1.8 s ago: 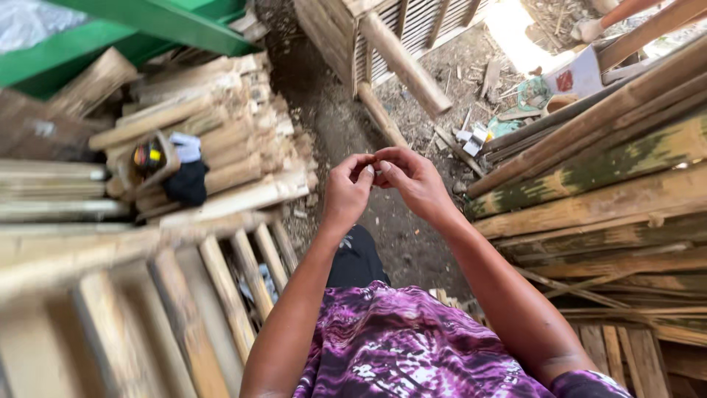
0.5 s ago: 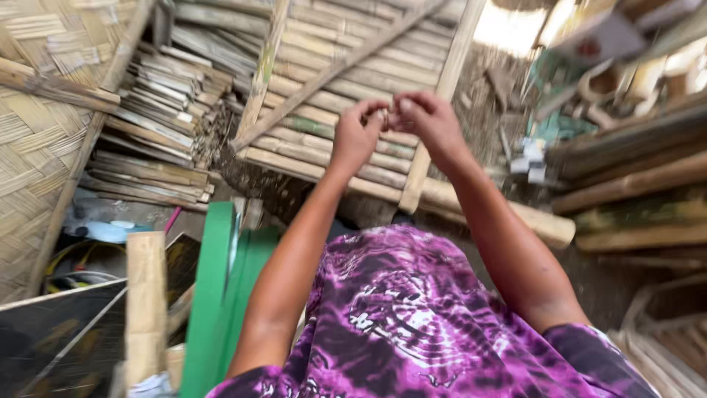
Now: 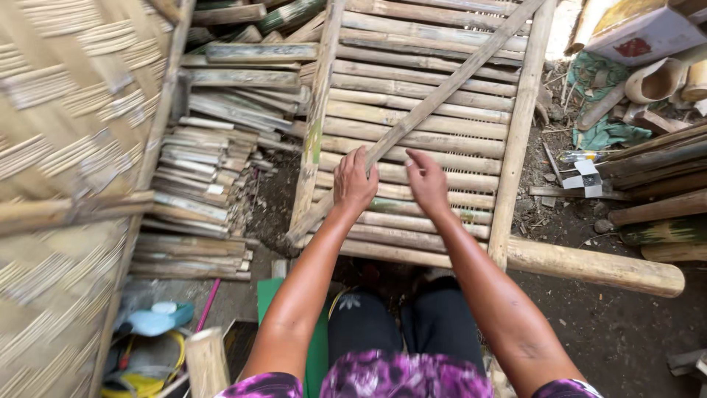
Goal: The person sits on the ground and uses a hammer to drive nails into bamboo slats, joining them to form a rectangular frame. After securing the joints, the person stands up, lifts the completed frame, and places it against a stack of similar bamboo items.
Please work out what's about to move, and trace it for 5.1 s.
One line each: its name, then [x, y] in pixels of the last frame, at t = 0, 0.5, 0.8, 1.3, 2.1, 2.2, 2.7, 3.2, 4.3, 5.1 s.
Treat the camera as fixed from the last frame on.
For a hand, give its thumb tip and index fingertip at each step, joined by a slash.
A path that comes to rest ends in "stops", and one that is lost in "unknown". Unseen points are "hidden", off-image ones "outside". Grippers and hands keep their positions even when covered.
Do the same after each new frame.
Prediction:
slatted bamboo cage with legs: [418, 119] [418, 119] [418, 119] [418, 119] [410, 133] [411, 136] [400, 149] [410, 146] [480, 181] [502, 197]
left hand: [375, 167]/[363, 147] [377, 174]/[361, 145] [376, 173]/[361, 145] [295, 181]/[282, 179] [288, 203]/[295, 211] [289, 200]/[301, 205] [256, 221]/[273, 224] [255, 239]/[251, 244] outside [291, 260]/[307, 238]
right hand: [406, 160]/[410, 145] [416, 160]/[440, 138] [418, 161]/[440, 137] [468, 179]/[491, 165] [500, 201]/[503, 213] [499, 198]/[504, 209] [518, 212]/[514, 230] [550, 214]/[528, 223] outside unknown

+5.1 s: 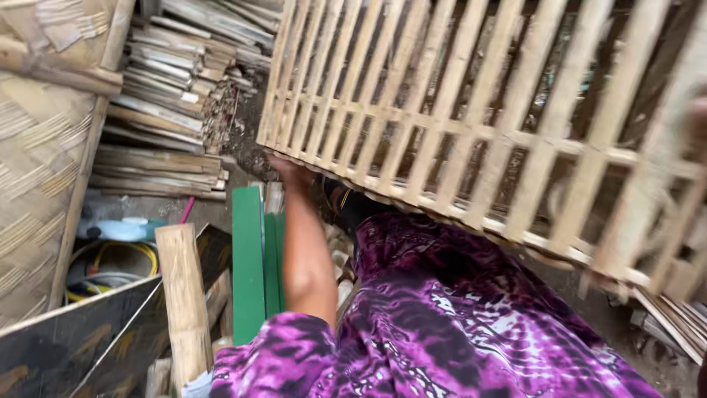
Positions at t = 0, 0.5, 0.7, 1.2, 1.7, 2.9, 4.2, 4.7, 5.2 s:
slatted bamboo cage with legs: [475, 116] [549, 177] [593, 173] [614, 157] [574, 125] [641, 176] [556, 151] [565, 72] [475, 70]
left hand: [263, 142]/[281, 127] [294, 205]/[310, 179] [289, 223]/[308, 188] [256, 202]/[277, 155] [245, 209]/[269, 166] [413, 242]/[411, 248] [345, 197]/[362, 180] [291, 146]/[305, 129] [286, 138]/[286, 130]

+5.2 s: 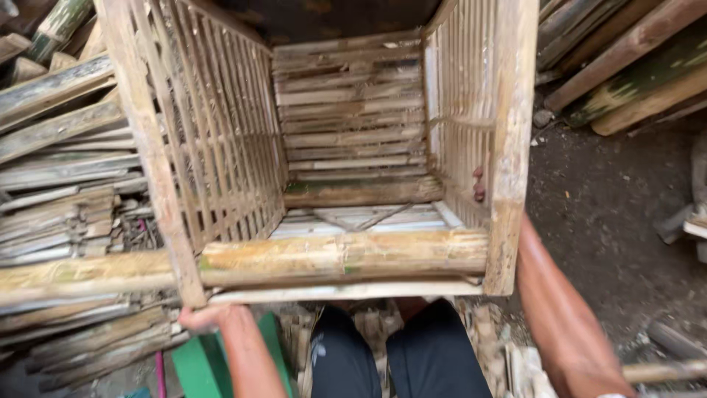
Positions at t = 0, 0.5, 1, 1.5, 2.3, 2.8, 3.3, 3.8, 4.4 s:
slatted bamboo cage with legs: [342, 149] [353, 156] [335, 164] [335, 164] [335, 164] [335, 164] [335, 164] [335, 164] hidden
left hand: [184, 303]/[187, 283] [186, 277]/[188, 262] [361, 235]/[350, 207] [429, 355]/[430, 331] outside outside outside outside outside
right hand: [497, 159]/[478, 161] [467, 156]/[453, 162] [411, 221]/[419, 193] [461, 323]/[460, 294] outside outside outside outside outside

